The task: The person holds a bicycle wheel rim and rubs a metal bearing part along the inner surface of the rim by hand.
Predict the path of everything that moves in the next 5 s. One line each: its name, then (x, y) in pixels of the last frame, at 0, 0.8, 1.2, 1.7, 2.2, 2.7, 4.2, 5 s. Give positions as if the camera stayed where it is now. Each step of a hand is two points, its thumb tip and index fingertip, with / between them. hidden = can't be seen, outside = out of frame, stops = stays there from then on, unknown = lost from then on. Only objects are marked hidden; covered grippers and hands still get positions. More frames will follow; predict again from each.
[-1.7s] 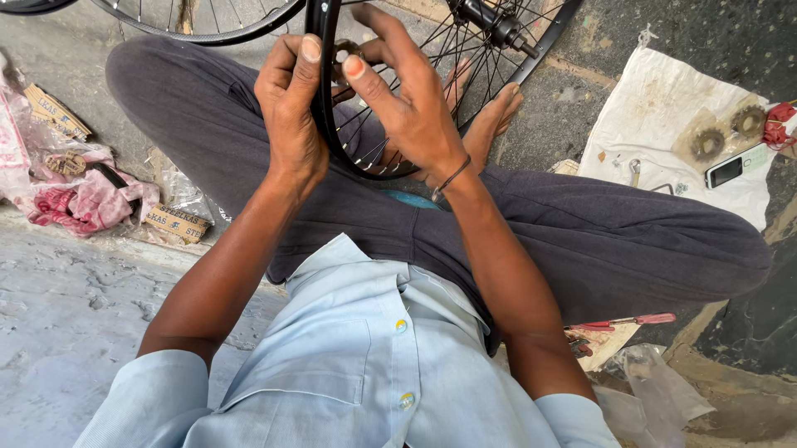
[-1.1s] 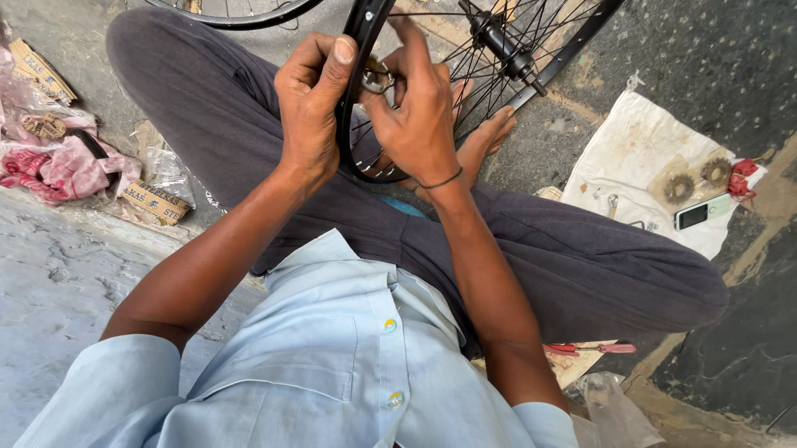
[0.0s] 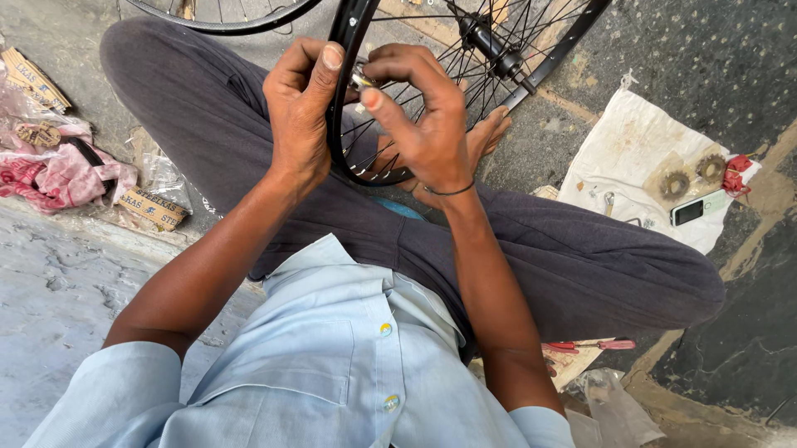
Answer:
black spoked bicycle wheel: (479, 46) (478, 47) (485, 49) (481, 47) (478, 48) (491, 50) (489, 52) (496, 51)
round metal spoke wrench ring: (362, 80) (352, 47) (347, 52) (348, 38) (369, 18) (370, 47) (372, 54) (377, 57)
left hand: (332, 48)/(345, 61) (315, 25)/(327, 32) (314, 26)/(326, 32) (313, 17)/(328, 29) outside (328, 29)/(339, 42) (339, 32)/(353, 44) (342, 36)/(354, 47)
right hand: (363, 95)/(366, 73) (357, 62)/(368, 23) (352, 55)/(352, 1) (339, 65)/(350, 13) (366, 42)/(371, 26) (367, 63)/(371, 26) (375, 80)/(382, 42) (374, 65)/(383, 16)

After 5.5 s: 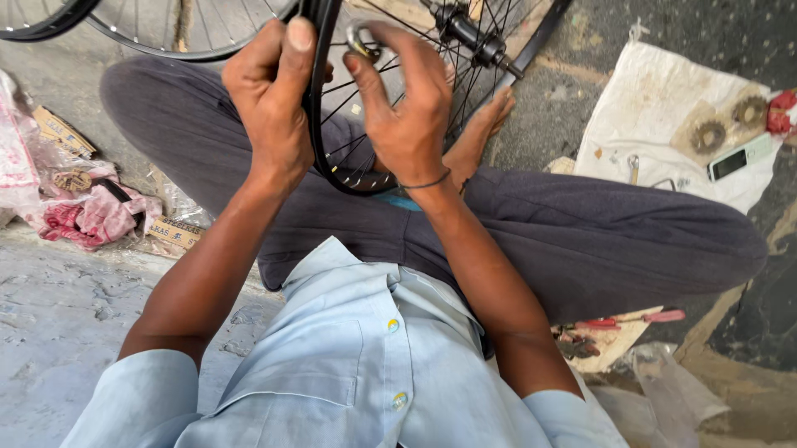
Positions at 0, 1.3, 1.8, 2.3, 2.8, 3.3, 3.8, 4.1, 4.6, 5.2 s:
black spoked bicycle wheel: (461, 37) (481, 51) (487, 48) (488, 46) (482, 41) (465, 38) (447, 38) (452, 40) (457, 38) (449, 39)
round metal spoke wrench ring: (362, 42) (345, 54) (341, 39) (351, 49) (367, 25) (344, 96) (336, 87) (335, 88) (343, 85) (340, 24)
left hand: (299, 28)/(306, 77) (303, 45)/(313, 39) (305, 44)/(325, 41) (311, 41)/(317, 34) outside/(312, 3) (309, 80)/(316, 92) (295, 66)/(316, 76) (296, 69)/(317, 78) (302, 67)/(322, 82) (289, 20)/(284, 42)
right hand: (351, 70)/(378, 29) (344, 62)/(355, 31) (350, 81)/(361, 29) (354, 74)/(365, 43) (367, 55)/(373, 34) (351, 109)/(354, 81) (327, 115)/(335, 40) (341, 119)/(335, 71) (330, 93)/(341, 36) (336, 44)/(343, 6)

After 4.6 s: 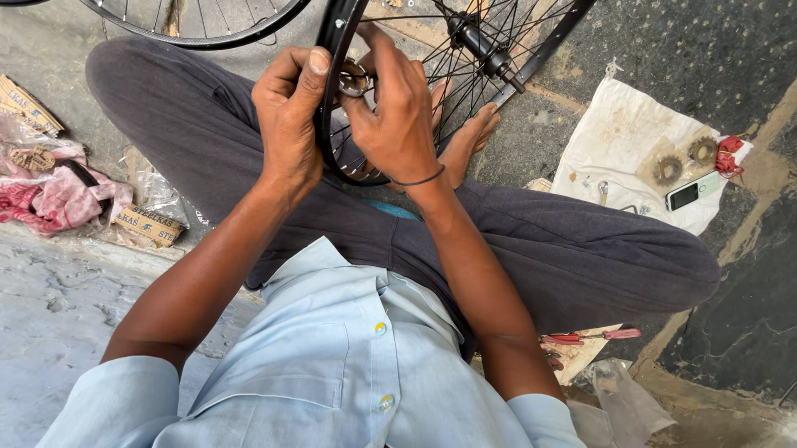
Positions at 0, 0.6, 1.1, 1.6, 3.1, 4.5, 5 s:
round metal spoke wrench ring: (354, 78) (359, 17) (326, 39) (325, 31) (333, 24) (352, 51) (348, 46)
left hand: (317, 56)/(332, 73) (309, 7)/(299, 29) (288, 5)/(300, 21) (281, 7)/(297, 20) (295, 8)/(302, 28) (310, 24)/(327, 37) (311, 24)/(329, 42)
right hand: (340, 85)/(356, 30) (352, 37)/(363, 0) (328, 46)/outside (338, 46)/(339, 14) (333, 68)/(336, 16) (363, 67)/(363, 41) (348, 82)/(355, 39)

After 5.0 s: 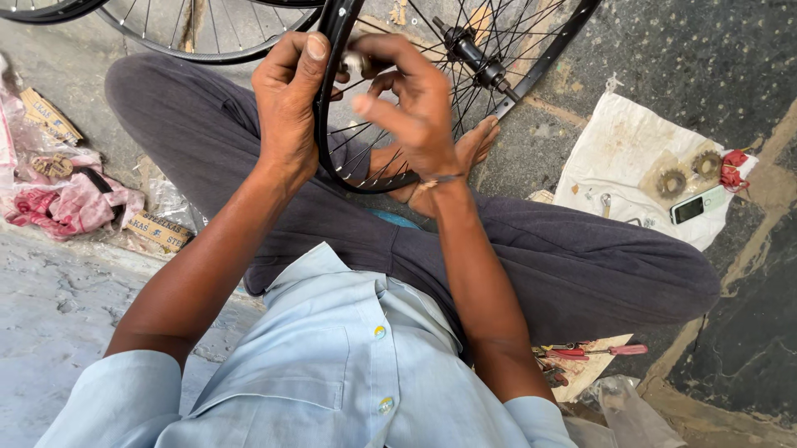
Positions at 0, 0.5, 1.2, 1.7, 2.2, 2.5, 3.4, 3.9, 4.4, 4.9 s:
black spoked bicycle wheel: (468, 56) (471, 51) (493, 56) (495, 52) (499, 60) (494, 63) (492, 66) (498, 63) stops
round metal spoke wrench ring: (354, 63) (354, 61) (356, 66) (358, 56) (363, 62) (365, 61) (365, 51) (358, 48) stops
left hand: (318, 44)/(336, 60) (316, 41)/(332, 55) (329, 40)/(341, 51) (324, 43)/(343, 47) (335, 41)/(346, 46) outside/(336, 33) (322, 28)/(326, 46) (330, 29)/(341, 38) stops
right hand: (353, 98)/(360, 58) (355, 70)/(359, 28) (362, 94)/(367, 55) (367, 76)/(372, 54) (367, 58)/(375, 32) (351, 69)/(367, 55) (359, 73)/(368, 25) (360, 88)/(377, 31) (368, 74)/(380, 50) (364, 53)/(376, 20)

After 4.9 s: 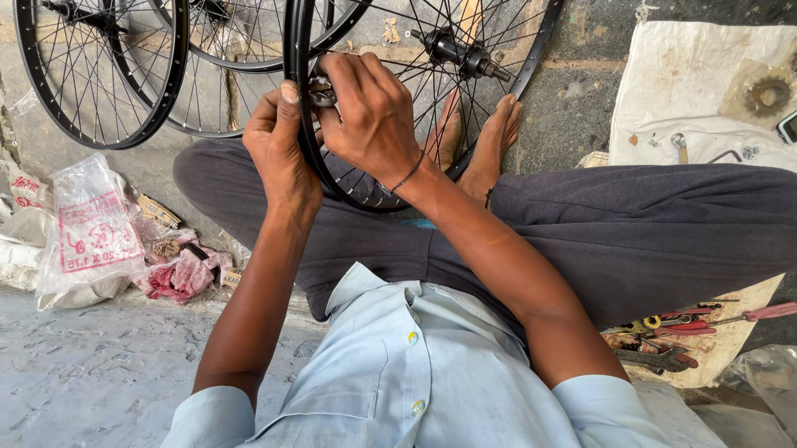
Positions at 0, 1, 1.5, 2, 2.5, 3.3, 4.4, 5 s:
black spoked bicycle wheel: (448, 55) (453, 60) (448, 64) (446, 52) (423, 58) (421, 54) (427, 62) (434, 63)
round metal spoke wrench ring: (321, 91) (329, 90) (327, 81) (340, 121) (327, 127) (321, 125) (326, 78) (306, 94)
left hand: (287, 87)/(305, 91) (292, 90)/(307, 87) (277, 41)/(316, 66) (298, 112)/(322, 134) (285, 115)/(305, 119) (282, 115)/(307, 119) (270, 84)/(290, 114) (264, 82)/(285, 87)
right hand: (328, 98)/(327, 68) (337, 100)/(335, 80) (328, 97)/(334, 87) (345, 137)/(346, 105) (331, 138)/(316, 97) (325, 137)/(333, 105) (322, 98)/(334, 65) (315, 108)/(306, 59)

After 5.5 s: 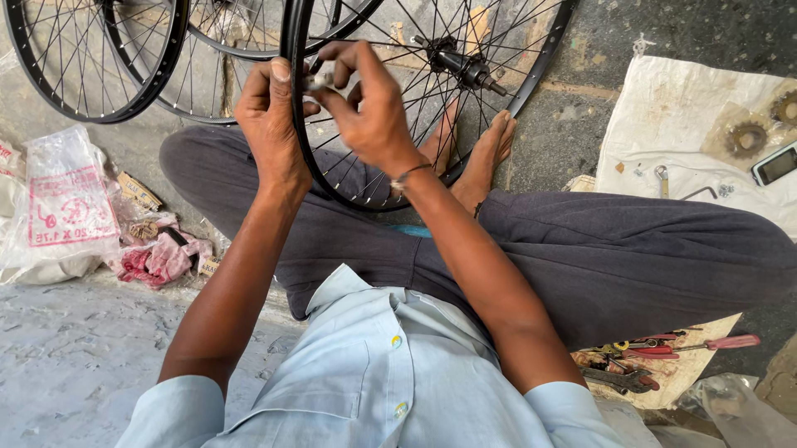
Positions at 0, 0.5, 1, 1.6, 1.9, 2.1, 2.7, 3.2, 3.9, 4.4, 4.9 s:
round metal spoke wrench ring: (320, 80) (320, 88) (373, 61) (328, 99) (329, 88) (336, 92) (340, 93) (363, 68) (331, 81) (324, 80) (333, 76)
left hand: (280, 66)/(299, 75) (283, 69)/(301, 82) (287, 52)/(314, 83) (290, 81)/(313, 86) (292, 78)/(316, 87) (295, 78)/(319, 86) (299, 78)/(321, 80) (274, 39)/(309, 78) (289, 69)/(315, 81) (287, 73)/(308, 69) (294, 64)/(314, 75)
right hand: (330, 88)/(328, 64) (322, 101)/(316, 58) (362, 81)/(377, 53) (339, 126)/(339, 91) (336, 121)/(337, 86) (336, 94)/(333, 62) (337, 98)/(347, 74) (355, 86)/(364, 73) (335, 94)/(338, 53) (331, 116)/(334, 77) (334, 87)/(341, 65)

